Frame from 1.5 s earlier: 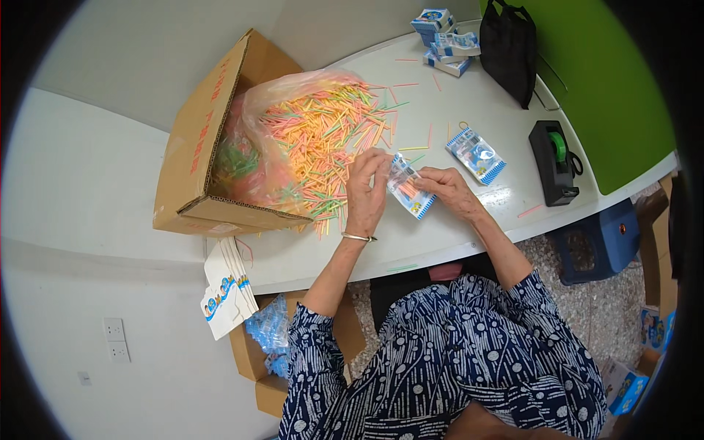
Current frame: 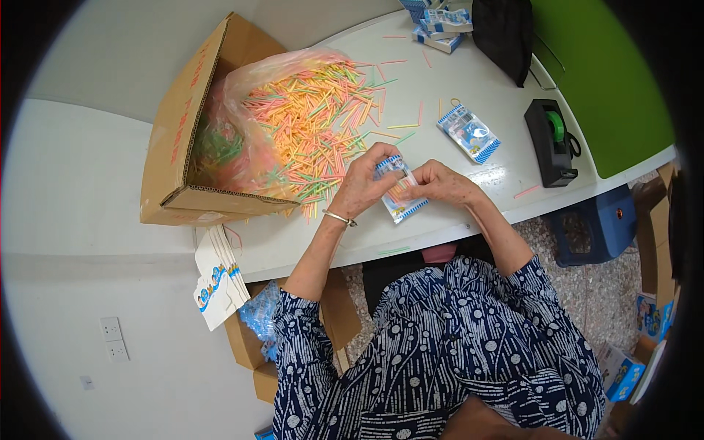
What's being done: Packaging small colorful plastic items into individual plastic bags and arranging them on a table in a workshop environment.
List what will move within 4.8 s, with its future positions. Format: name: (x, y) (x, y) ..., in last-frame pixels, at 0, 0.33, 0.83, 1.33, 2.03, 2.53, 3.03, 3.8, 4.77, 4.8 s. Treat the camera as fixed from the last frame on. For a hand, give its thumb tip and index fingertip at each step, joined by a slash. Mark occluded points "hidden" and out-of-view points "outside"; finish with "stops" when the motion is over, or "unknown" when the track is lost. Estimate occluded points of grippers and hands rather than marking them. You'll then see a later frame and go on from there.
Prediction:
blue and clear plastic bag: (399, 189) (395, 212) stops
blue and clear plastic bag: (469, 134) (466, 132) (457, 133) (438, 156) (425, 167) (411, 179) (407, 168) (406, 169) (365, 91) (359, 91)
left hand: (400, 178)/(396, 159) (390, 191)/(381, 169) (423, 148)/(407, 126) (412, 159)/(401, 141) (413, 166)/(414, 155) (394, 166)/(393, 164) (375, 121)/(347, 107) (341, 104)/(335, 98) (348, 127)/(356, 130) (353, 131)/(361, 133)
right hand: (405, 198)/(405, 199) (472, 127)/(483, 120) (463, 125)/(468, 120) (436, 180)/(443, 152) (437, 164)/(431, 170) (416, 169)/(418, 169) (416, 159)/(422, 169) (413, 161)/(417, 169) (371, 90)/(369, 97) (364, 87)/(361, 92)

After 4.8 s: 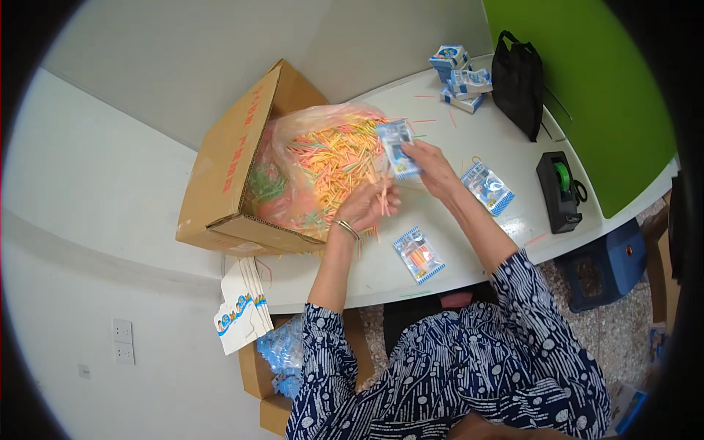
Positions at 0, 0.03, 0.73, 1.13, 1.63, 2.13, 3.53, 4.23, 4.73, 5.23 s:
blue and clear plastic bag: (398, 148) (393, 148) (408, 171) (413, 209) (419, 214) (421, 222) (417, 225) (418, 253) stops
bunch of colorful plastic sticks: (381, 192) (383, 194) (371, 188) (369, 170) (385, 177) (390, 188) (420, 231) (418, 255) stops
left hand: (382, 180)/(388, 183) (386, 183)/(393, 186) (375, 175)/(383, 178) (359, 154)/(379, 162) (396, 174)/(415, 183) (402, 190)/(418, 189) (415, 215)/(409, 193) (395, 227)/(383, 207) (371, 206)/(353, 195) (377, 229)/(348, 213)
right hand: (403, 147)/(401, 153) (397, 144)/(394, 149) (411, 167)/(411, 173) (418, 201)/(418, 208) (421, 207)/(419, 213) (422, 213)/(419, 222) (417, 233)/(415, 233) (485, 185)/(494, 174) (494, 174)/(495, 173) (490, 171)/(493, 163)

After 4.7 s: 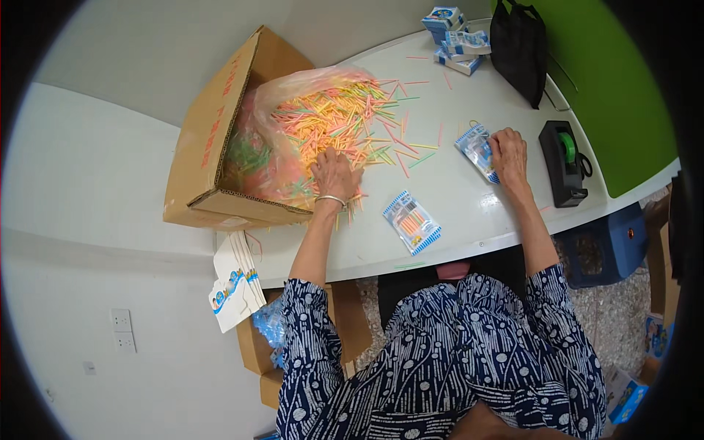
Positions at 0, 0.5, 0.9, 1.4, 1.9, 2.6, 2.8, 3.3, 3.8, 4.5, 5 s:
blue and clear plastic bag: (479, 152) (476, 148) (444, 174) (431, 187) (410, 168) (403, 169) (402, 169) (404, 175) (404, 180) (411, 179) (389, 168)
bunch of colorful plastic sticks: hidden hidden hidden (324, 149) (353, 143) (369, 145) (361, 144) (351, 146) (355, 143) (373, 152) (391, 170)
left hand: (361, 173)/(341, 162) (368, 197)/(336, 181) (347, 181)/(331, 180) (330, 160)/(324, 164) (364, 145)/(372, 145) (378, 151)/(379, 152) (372, 150)/(377, 151) (357, 141)/(369, 141) (361, 136)/(378, 138) (386, 156)/(399, 150) (388, 169)/(378, 155)
right hand: (492, 140)/(494, 139) (488, 136)/(491, 128) (450, 164)/(454, 171) (441, 178)/(441, 170) (422, 154)/(422, 155) (405, 161)/(415, 168) (409, 162)/(418, 166) (410, 166)/(421, 174) (409, 173)/(411, 183) (410, 172)/(405, 176) (395, 160)/(394, 167)

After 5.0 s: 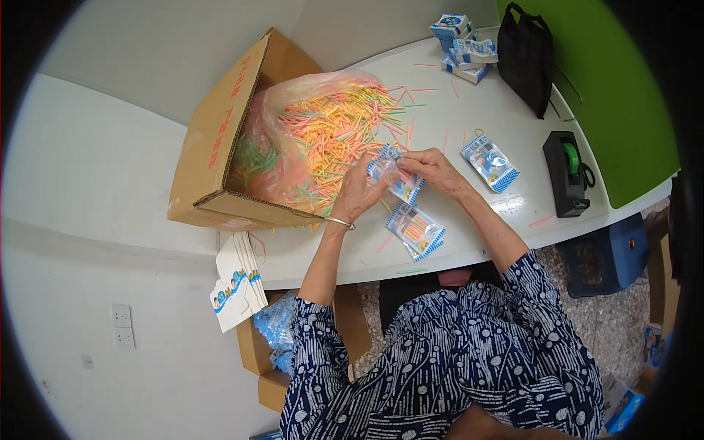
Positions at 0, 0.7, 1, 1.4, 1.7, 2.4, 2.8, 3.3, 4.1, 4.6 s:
blue and clear plastic bag: (396, 175) (397, 173) (417, 156) (412, 165) (413, 169) (408, 179) (411, 176) (422, 153) (409, 174) (412, 174)
bunch of colorful plastic sticks: (397, 176) (402, 179) (421, 162) (415, 171) (415, 173) (411, 184) (413, 181) (424, 157) (412, 178) (415, 179)
yellow plastic stick: hidden hidden hidden hidden (346, 160) (371, 143) hidden hidden hidden hidden
left hand: (395, 175)/(385, 160) (376, 161)/(376, 156) (378, 202)/(380, 193) (376, 199)/(379, 190) (355, 169)/(347, 151) (376, 140)/(364, 123) (393, 153)/(395, 147) (393, 184)/(394, 175) (379, 141)/(375, 130) (401, 157)/(401, 144)
right hand: (401, 166)/(400, 173) (406, 179)/(400, 176) (424, 158)/(420, 159) (422, 164)/(417, 167) (422, 167)/(416, 170) (419, 178)/(411, 178) (420, 175)/(411, 174) (436, 153)/(427, 151) (421, 170)/(412, 170) (423, 170)/(413, 169)

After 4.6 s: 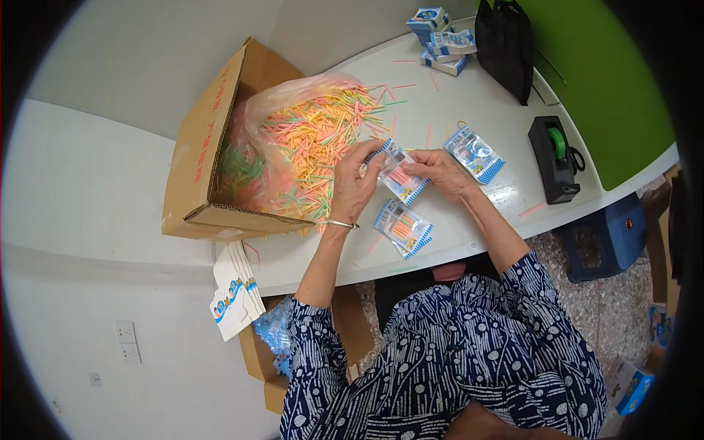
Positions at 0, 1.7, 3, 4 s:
blue and clear plastic bag: (397, 172) (402, 228) stops
blue and clear plastic bag: (474, 154) (467, 152) (467, 154) (419, 182)
bunch of colorful plastic sticks: (400, 177) (403, 228) stops
left hand: (382, 156)/(382, 143) (398, 174)/(406, 153) (355, 158)/(355, 148) (333, 161)/(327, 153)
right hand: (406, 168)/(397, 167) (475, 152)/(482, 141) (473, 147)/(477, 125) (428, 178)/(431, 173)

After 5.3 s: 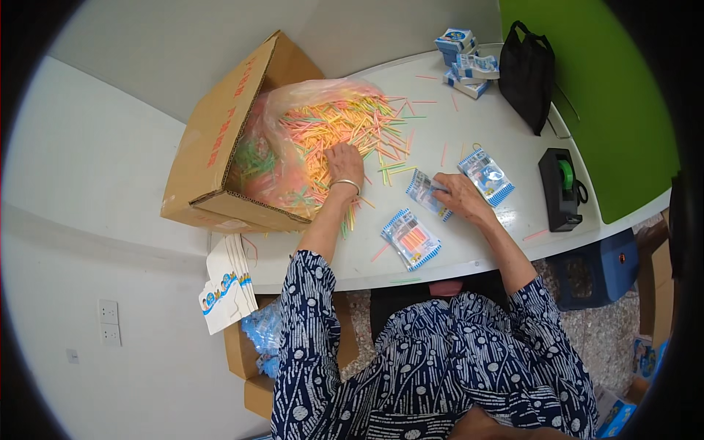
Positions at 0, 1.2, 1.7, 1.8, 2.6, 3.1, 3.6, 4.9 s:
blue and clear plastic bag: (429, 194) (373, 158) (373, 158) (378, 162) (380, 174) (391, 174) (391, 180) (396, 195)
bunch of colorful plastic sticks: hidden (346, 166) (335, 164) (334, 164) (328, 165) (345, 166) (355, 173) (346, 168)
left hand: (355, 157)/(351, 152) (350, 157)/(349, 159) (329, 151)/(330, 155) (329, 151)/(330, 155) (322, 151)/(327, 156) (353, 154)/(357, 160) (353, 156)/(361, 166) (335, 154)/(354, 157)
right hand: (439, 193)/(441, 188) (374, 155)/(366, 153) (374, 159)/(371, 151) (377, 165)/(373, 156) (384, 175)/(378, 174) (390, 174)/(385, 169) (390, 173)/(393, 180) (395, 186)/(391, 195)

